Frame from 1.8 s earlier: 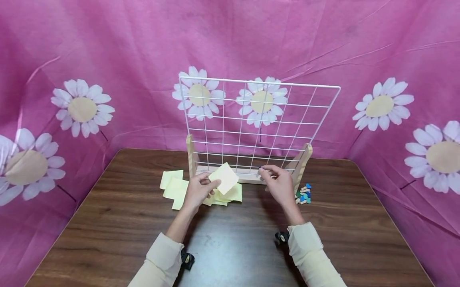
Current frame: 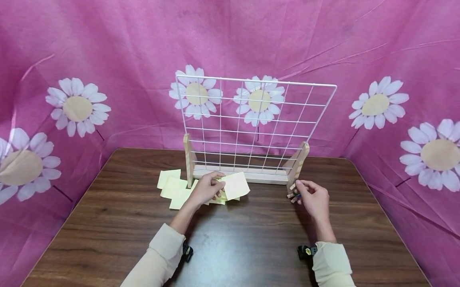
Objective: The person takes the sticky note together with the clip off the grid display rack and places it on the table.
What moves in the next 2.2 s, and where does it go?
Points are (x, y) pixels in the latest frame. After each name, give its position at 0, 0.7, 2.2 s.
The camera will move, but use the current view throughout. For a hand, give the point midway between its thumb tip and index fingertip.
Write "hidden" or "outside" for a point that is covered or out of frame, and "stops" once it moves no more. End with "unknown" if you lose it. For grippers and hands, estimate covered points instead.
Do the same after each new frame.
left hand: (230, 181) (233, 184) (231, 190)

